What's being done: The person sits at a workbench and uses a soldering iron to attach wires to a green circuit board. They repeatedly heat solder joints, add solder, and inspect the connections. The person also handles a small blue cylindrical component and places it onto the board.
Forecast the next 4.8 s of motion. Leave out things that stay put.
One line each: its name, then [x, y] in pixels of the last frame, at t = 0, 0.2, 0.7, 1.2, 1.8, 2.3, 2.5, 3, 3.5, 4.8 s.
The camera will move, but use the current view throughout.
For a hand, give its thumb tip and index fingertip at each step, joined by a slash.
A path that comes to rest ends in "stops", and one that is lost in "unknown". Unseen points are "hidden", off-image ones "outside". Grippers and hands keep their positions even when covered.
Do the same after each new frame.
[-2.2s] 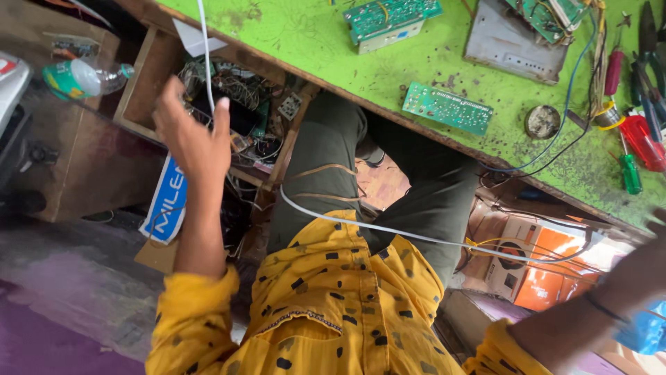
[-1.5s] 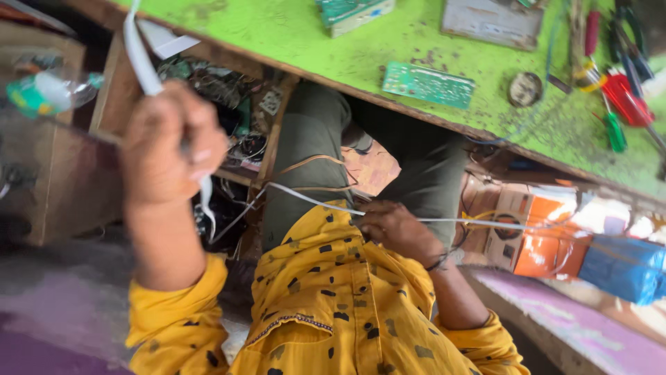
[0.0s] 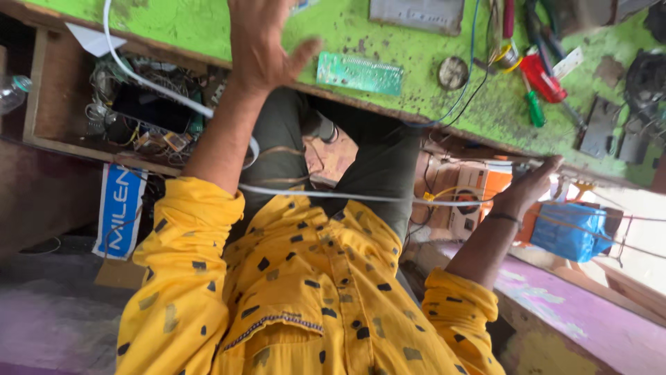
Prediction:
small circuit board with heatsink: [360, 74] [360, 74] [360, 74] [393, 30] [351, 57] [390, 45] [384, 52] [372, 19] stops
green circuit board with yellow jumper wire: outside outside outside outside outside outside outside [327, 42] [326, 120] [280, 80]
left hand: [322, 56]/[303, 4] [339, 84]/[323, 18] [350, 83]/[345, 13] [376, 31]/[386, 20] [345, 58]/[375, 55] [285, 5]/outside [278, 7]/outside [297, 54]/[275, 22] [280, 104]/[303, 108] [247, 67]/[280, 73]
right hand: [570, 150]/[556, 148] [573, 148]/[556, 149] [572, 136]/[561, 141] [544, 136]/[549, 134] [346, 111]/[363, 84] [415, 55]/[422, 54] [415, 62]/[428, 51] [392, 68]/[429, 31] [317, 114]/[338, 57] unknown

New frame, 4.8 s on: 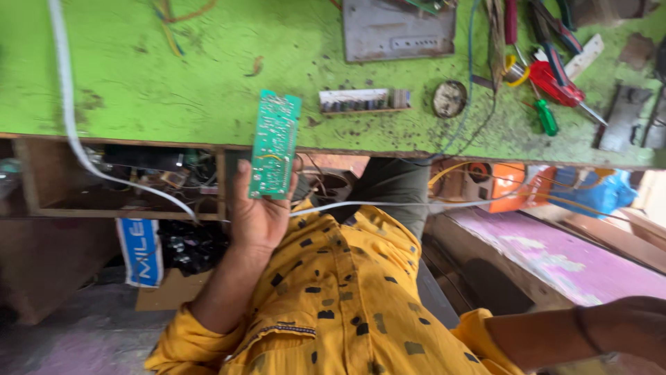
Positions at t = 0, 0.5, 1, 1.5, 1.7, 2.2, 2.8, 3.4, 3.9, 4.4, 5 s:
green circuit board with yellow jumper wire: [275, 145] [279, 143] [288, 139] [298, 134] [298, 134] [302, 134] [303, 136] [304, 137] stops
blue-handled soldering iron: hidden [513, 156] [529, 165] [378, 211] [373, 209] [369, 221] [374, 216] [371, 213] [377, 208] stops
left hand: [240, 163]/[274, 151] [243, 162]/[274, 151] [251, 157]/[276, 152] [262, 156]/[276, 157] [261, 154]/[276, 155] [268, 157]/[279, 160] [268, 160]/[278, 161] [259, 155]/[272, 158] [262, 157]/[277, 159] [269, 162]/[281, 159] [268, 164]/[279, 161]

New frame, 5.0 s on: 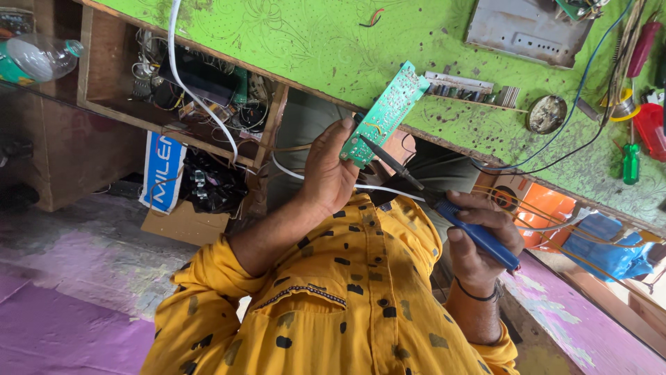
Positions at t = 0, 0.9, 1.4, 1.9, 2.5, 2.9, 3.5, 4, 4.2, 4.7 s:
green circuit board with yellow jumper wire: [385, 115] outside outside stops
blue-handled soldering iron: [441, 204] [492, 210] [575, 192] [470, 216] [459, 211] [462, 215] [463, 218] [460, 215] [463, 217] [491, 170]
small blue cylindrical capacitor: hidden hidden [380, 119] [390, 124] [391, 123] [391, 120] [391, 121] [390, 122] [384, 124] [415, 206]
left hand: [342, 125]/[353, 126] outside [379, 126]/[378, 110] [394, 137]/[392, 112] [398, 138]/[393, 113] [396, 132]/[389, 110] [395, 136]/[389, 113] [394, 135]/[389, 113] [386, 132]/[385, 117] [411, 215]/[419, 197]
right hand: [452, 229]/[466, 217] [509, 244]/[523, 229] [583, 208]/[596, 207] [471, 239]/[492, 234] [460, 231]/[478, 225] [464, 235]/[481, 229] [467, 238]/[483, 233] [462, 237]/[480, 230] [464, 239]/[477, 234] [414, 210]/[436, 203]

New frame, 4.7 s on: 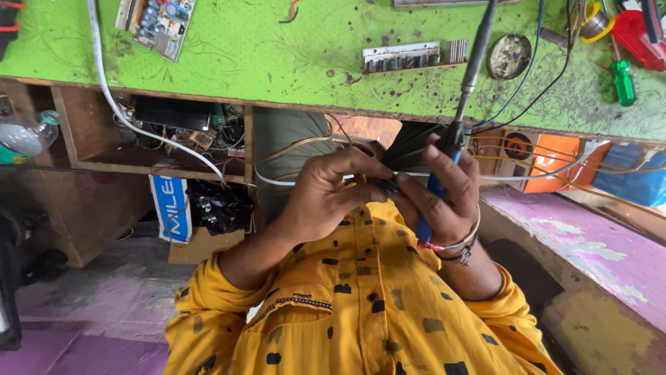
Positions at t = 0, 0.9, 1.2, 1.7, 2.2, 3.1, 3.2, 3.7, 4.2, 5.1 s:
small circuit board with heatsink: [414, 57] [414, 57] [414, 57] [414, 57] [414, 57] [414, 57] [414, 57] [405, 65] [353, 7] [378, 38]
blue-handled soldering iron: [456, 130] [456, 139] [455, 139] outside hidden hidden hidden hidden hidden hidden
small blue cylindrical capacitor: [386, 187] [397, 185] [399, 189] [340, 128] [338, 150] [454, 171] [482, 164] [473, 137] [428, 59] [429, 56]
left hand: [383, 198]/[386, 177] [397, 193]/[401, 176] [398, 198]/[403, 183] [340, 133]/[343, 117] [339, 157]/[338, 138] [440, 166]/[448, 151] [435, 115]/[423, 80] [398, 78]/[382, 66] [320, 20]/outside [381, 75]/[358, 8]
right hand: [388, 191]/[407, 179] [406, 191]/[416, 187] [405, 190]/[415, 188] outside outside [454, 172]/[470, 168] [485, 171]/[492, 154] [491, 139]/[489, 133] [420, 66]/[436, 48] [420, 69]/[437, 48]

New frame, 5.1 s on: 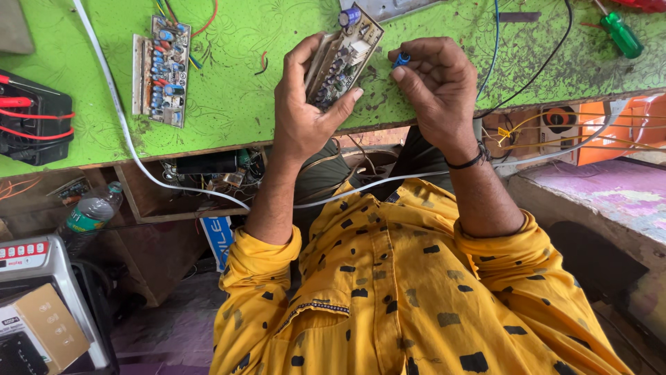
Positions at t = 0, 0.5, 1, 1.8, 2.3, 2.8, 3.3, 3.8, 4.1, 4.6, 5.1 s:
small circuit board with heatsink: [343, 60] [357, 66] [360, 66] [362, 65] [362, 64] [348, 58] [366, 145] [374, 161] [375, 168] [383, 178] [382, 178]
small blue cylindrical capacitor: [402, 60] [401, 61] [406, 61] [408, 61] [407, 62] [417, 53] [401, 146] [402, 159] [405, 167] [398, 171] [398, 169]
left hand: [359, 91]/[320, 39] [360, 89]/[340, 50] [362, 89]/[343, 50] [363, 89]/[345, 47] [363, 87]/[345, 45] [360, 80]/[335, 39] [364, 163]/[369, 119] [363, 175]/[380, 138] [372, 187]/[382, 145] [394, 208]/[394, 154] [397, 209]/[391, 154]
right hand: [397, 74]/[407, 51] [396, 74]/[406, 51] [405, 71]/[410, 52] [407, 70]/[412, 51] [405, 71]/[412, 51] [412, 64]/[423, 43] [403, 151]/[409, 130] [404, 164]/[412, 152] [408, 173]/[423, 164] [402, 175]/[405, 176] [403, 174]/[404, 176]

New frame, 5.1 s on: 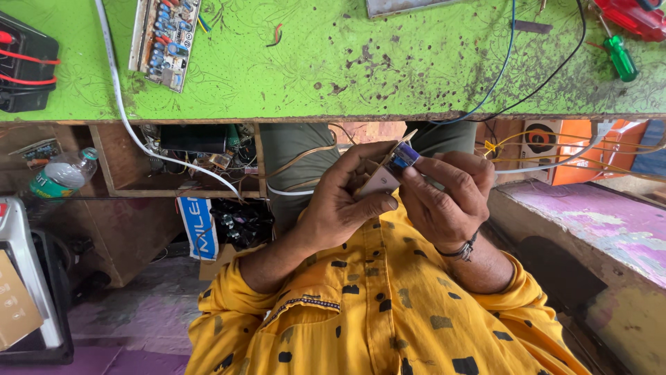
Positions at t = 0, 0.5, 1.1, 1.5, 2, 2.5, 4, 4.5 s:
small circuit board with heatsink: [384, 170] [381, 168] [381, 169] [380, 171] [383, 168] [381, 162] [367, 139] [371, 139]
small blue cylindrical capacitor: [400, 162] [398, 159] [398, 162] [397, 161] [398, 156] [410, 154] [390, 162] [393, 164]
left hand: [394, 204]/[393, 148] [394, 203]/[389, 146] [394, 204]/[389, 148] [392, 204]/[387, 149] [400, 199]/[386, 148] [381, 174]/[389, 137] [382, 166]/[383, 154] [382, 165]/[383, 155]
right hand: [403, 169]/[406, 170] [402, 166]/[404, 164] [404, 167]/[405, 167] [403, 167]/[404, 167] [403, 165]/[403, 163] [414, 161]/[423, 155] [393, 167]/[401, 160] [393, 168]/[404, 160]

